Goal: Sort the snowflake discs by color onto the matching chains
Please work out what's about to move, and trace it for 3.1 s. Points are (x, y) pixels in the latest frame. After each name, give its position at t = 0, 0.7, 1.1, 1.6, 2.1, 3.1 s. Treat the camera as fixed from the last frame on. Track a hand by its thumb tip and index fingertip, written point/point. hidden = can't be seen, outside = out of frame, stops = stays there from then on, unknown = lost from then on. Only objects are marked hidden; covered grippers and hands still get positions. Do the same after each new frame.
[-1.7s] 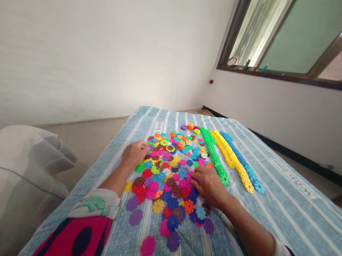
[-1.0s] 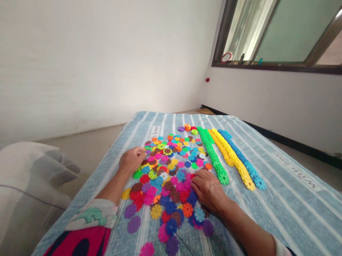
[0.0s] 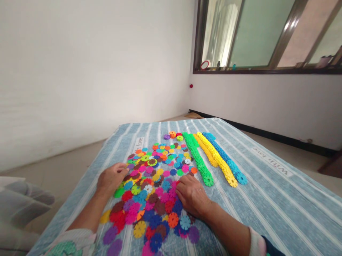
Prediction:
right hand: (177, 190)/(180, 195) (179, 192)/(180, 199) (169, 192)/(168, 189) (174, 186)/(174, 186) (173, 180)/(173, 183) (169, 186)/(171, 184)

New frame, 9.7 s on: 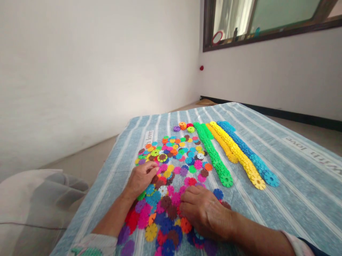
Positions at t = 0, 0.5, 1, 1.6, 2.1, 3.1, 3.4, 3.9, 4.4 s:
left hand: (158, 169)/(159, 168) (160, 168)/(162, 163) (173, 177)/(174, 167) (161, 169)/(164, 165) (155, 183)/(156, 180) (154, 197)/(147, 198) (156, 204)/(154, 202) (156, 204)/(161, 203) (156, 203)/(154, 201)

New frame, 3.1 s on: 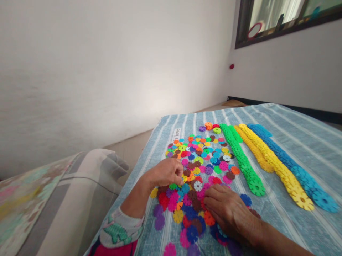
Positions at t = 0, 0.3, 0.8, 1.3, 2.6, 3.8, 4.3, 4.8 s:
blue snowflake disc: (185, 189) (185, 189) (186, 187) (187, 184) (210, 171) (270, 135) (270, 136) hidden
left hand: (181, 183)/(176, 181) (182, 189)/(181, 187) (182, 189)/(186, 189) (183, 188)/(182, 185) (205, 182)/(202, 179) unknown
right hand: (208, 206)/(210, 216) (208, 206)/(211, 216) (208, 207)/(211, 216) (208, 207)/(211, 215) (218, 170)/(219, 179) (268, 131)/(268, 134) (272, 130)/(269, 134) (224, 164)/(223, 170)

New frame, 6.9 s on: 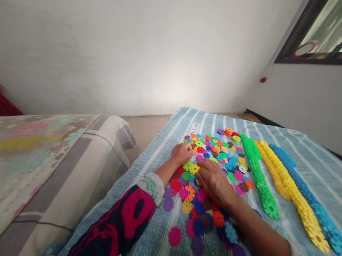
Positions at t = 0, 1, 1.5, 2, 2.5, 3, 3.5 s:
right hand: (199, 172)/(197, 177) (188, 172)/(189, 179) (189, 176)/(190, 180) (188, 183)/(188, 179) (193, 180)/(194, 183) (187, 185)/(188, 182) (188, 186)/(190, 185)

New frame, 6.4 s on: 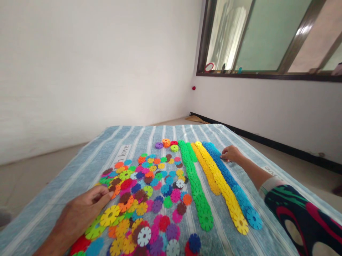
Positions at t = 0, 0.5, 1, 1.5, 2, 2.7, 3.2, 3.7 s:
left hand: (109, 193)/(104, 204) (111, 197)/(106, 205) (111, 201)/(110, 206) (112, 202)/(113, 205) stops
right hand: (221, 157)/(222, 158) (220, 159)/(220, 161) outside outside outside outside (129, 214)/(133, 218) (128, 216)/(130, 219)

